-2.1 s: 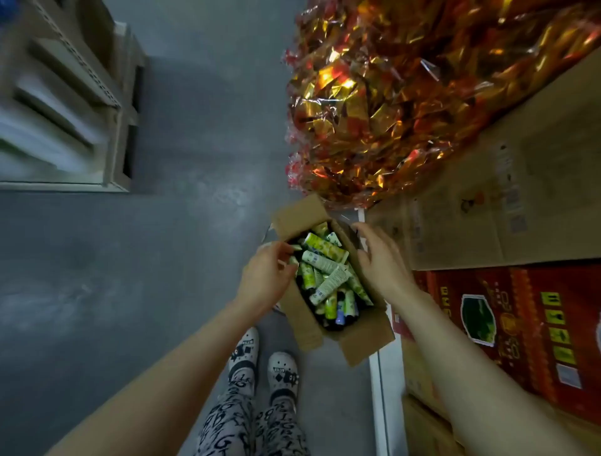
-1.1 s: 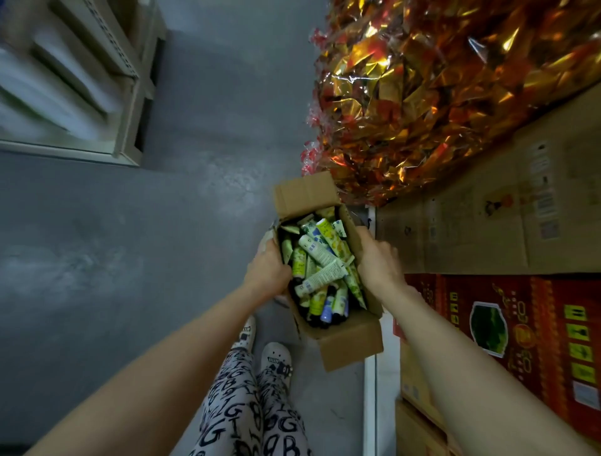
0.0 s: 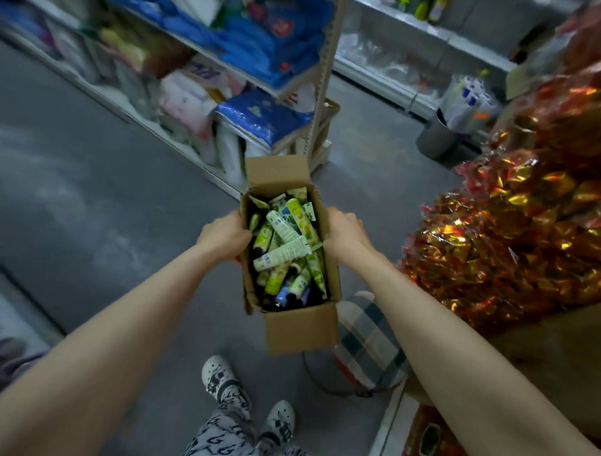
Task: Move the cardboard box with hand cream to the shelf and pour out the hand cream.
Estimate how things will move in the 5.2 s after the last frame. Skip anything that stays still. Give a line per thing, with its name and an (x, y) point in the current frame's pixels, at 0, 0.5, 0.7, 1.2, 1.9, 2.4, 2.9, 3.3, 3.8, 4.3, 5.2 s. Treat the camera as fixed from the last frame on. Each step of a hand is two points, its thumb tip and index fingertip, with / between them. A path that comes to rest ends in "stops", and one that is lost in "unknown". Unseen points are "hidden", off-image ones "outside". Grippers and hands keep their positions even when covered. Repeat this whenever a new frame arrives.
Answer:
open cardboard box: (288, 254) (162, 174) (116, 137) (44, 54) outside outside outside outside outside outside outside
pile of hand cream tubes: (286, 249) (157, 171) (108, 134) (34, 52) outside outside outside outside outside outside outside
left hand: (247, 232)/(246, 233) (109, 157)/(115, 159) (59, 123)/(66, 125) outside outside outside outside outside outside outside outside
right hand: (325, 236)/(325, 225) (208, 151)/(202, 142) (167, 112)/(157, 106) (77, 23)/(70, 19) outside outside outside outside outside outside outside

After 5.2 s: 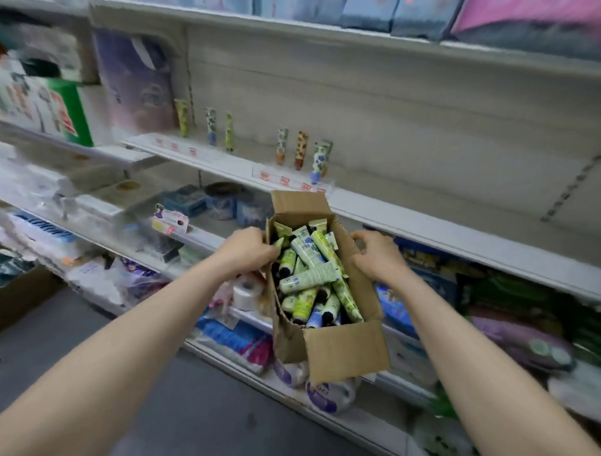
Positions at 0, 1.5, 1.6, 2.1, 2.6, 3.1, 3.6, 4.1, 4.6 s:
open cardboard box: (321, 285) (465, 215) (464, 215) (470, 214) (483, 202) (488, 200) (496, 201) (521, 211) outside
pile of hand cream tubes: (313, 275) (471, 178) (470, 179) (474, 157) (494, 158) (503, 157) (515, 161) (559, 170) outside
left hand: (279, 251)/(272, 258) (442, 157)/(431, 168) (441, 156)/(431, 171) (454, 140)/(447, 141) (454, 164)/(445, 151) (460, 154)/(442, 167) (477, 160)/(491, 149) (531, 184)/(526, 156) outside
right hand: (358, 256)/(346, 240) (513, 163)/(502, 157) (505, 162)/(498, 157) (455, 155)/(463, 159) (546, 185)/(556, 181) (502, 166)/(546, 168) (490, 176)/(538, 172) (526, 205)/(576, 175) outside

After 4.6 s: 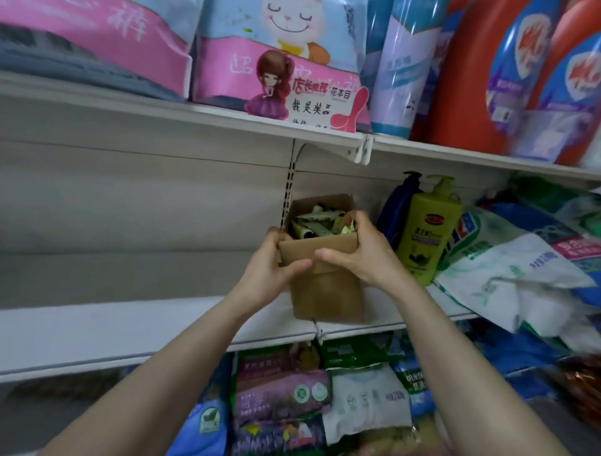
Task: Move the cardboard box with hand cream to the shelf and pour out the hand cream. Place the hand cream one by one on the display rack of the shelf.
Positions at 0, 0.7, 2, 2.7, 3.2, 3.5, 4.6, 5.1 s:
open cardboard box: (324, 260) (307, 262) (316, 251) (324, 251) stops
pile of hand cream tubes: (321, 224) (287, 244) (248, 269) (259, 270) (270, 275) (267, 272) (256, 261) (256, 261)
green floral hand cream tube: hidden hidden hidden hidden hidden hidden (162, 243) (89, 266)
yellow-green hand cream tube: hidden hidden hidden hidden hidden hidden (226, 250) (146, 254)
left hand: (312, 260)/(293, 248) (297, 288)/(274, 257) (225, 311)/(226, 282) (229, 317)/(237, 280) (239, 314)/(239, 268) (237, 304)/(233, 274) (161, 256)/(167, 257) (82, 281)/(106, 268)
right hand: (315, 251)/(340, 221) (284, 246)/(290, 232) (263, 287)/(262, 254) (263, 296)/(270, 263) (298, 305)/(289, 268) (258, 297)/(257, 262) (230, 261)/(228, 247) (144, 259)/(131, 262)

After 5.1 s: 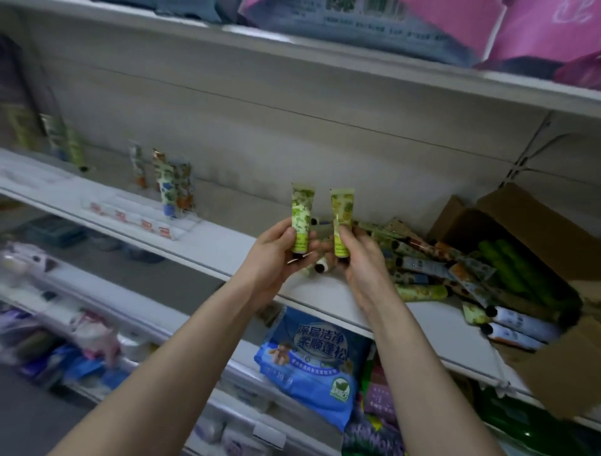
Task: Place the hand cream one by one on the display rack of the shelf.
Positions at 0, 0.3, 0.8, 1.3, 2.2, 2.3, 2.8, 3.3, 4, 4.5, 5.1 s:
green floral hand cream tube: (300, 220) (229, 221) (45, 195) outside outside outside outside outside (3, 119) (39, 121) (64, 143)
yellow-green hand cream tube: (342, 223) (269, 219) (80, 190) outside outside outside outside (4, 121) outside stops
left hand: (293, 230)/(311, 225) (226, 229)/(240, 231) (25, 204)/(44, 201) outside outside outside outside outside outside (15, 133)/(20, 130) (15, 136)/(25, 132)
right hand: (339, 227)/(328, 226) (270, 221)/(264, 219) (82, 195)/(81, 190) outside outside outside (8, 113)/(16, 108) (20, 114)/(29, 112) outside (33, 100)/(28, 99) (54, 117)/(58, 119)

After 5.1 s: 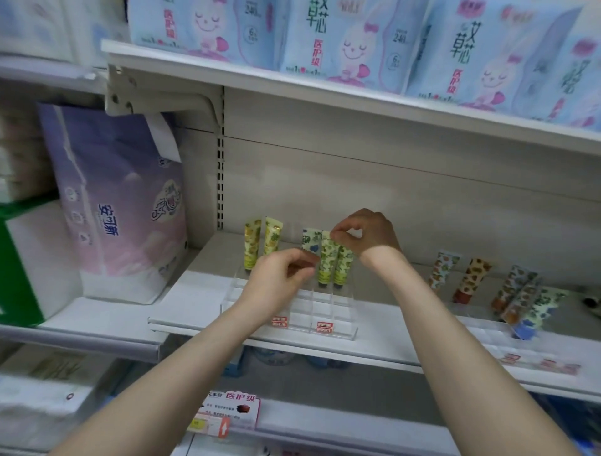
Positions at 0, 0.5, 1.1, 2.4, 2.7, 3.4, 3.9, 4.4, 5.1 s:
left hand: (314, 269)/(318, 259) (300, 239)/(316, 224) (252, 209)/(250, 194) (258, 203)/(266, 196) (319, 211)/(327, 201) outside outside outside outside
right hand: (332, 232)/(332, 232) (351, 241)/(347, 235) (295, 215)/(288, 208) (288, 208)/(286, 198) (353, 222)/(353, 201) outside outside outside outside

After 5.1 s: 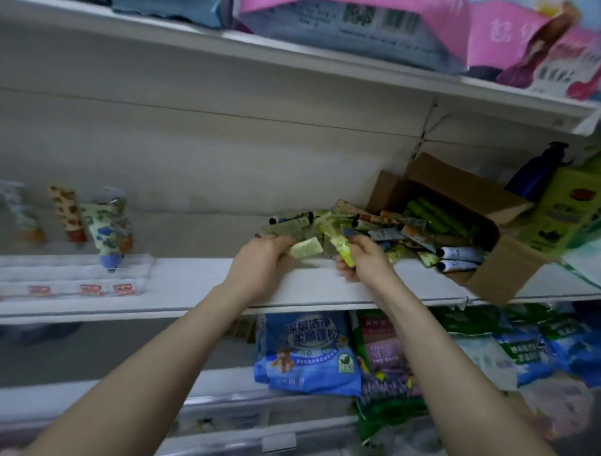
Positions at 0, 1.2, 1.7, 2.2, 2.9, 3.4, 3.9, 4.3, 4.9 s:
green floral hand cream tube: (302, 249) outside outside outside outside outside outside outside outside
yellow-green hand cream tube: (338, 241) outside hidden hidden outside outside outside stops
left hand: (291, 254)/(298, 241) outside outside outside outside outside outside outside outside
right hand: (352, 245)/(343, 240) outside outside outside outside outside outside outside outside

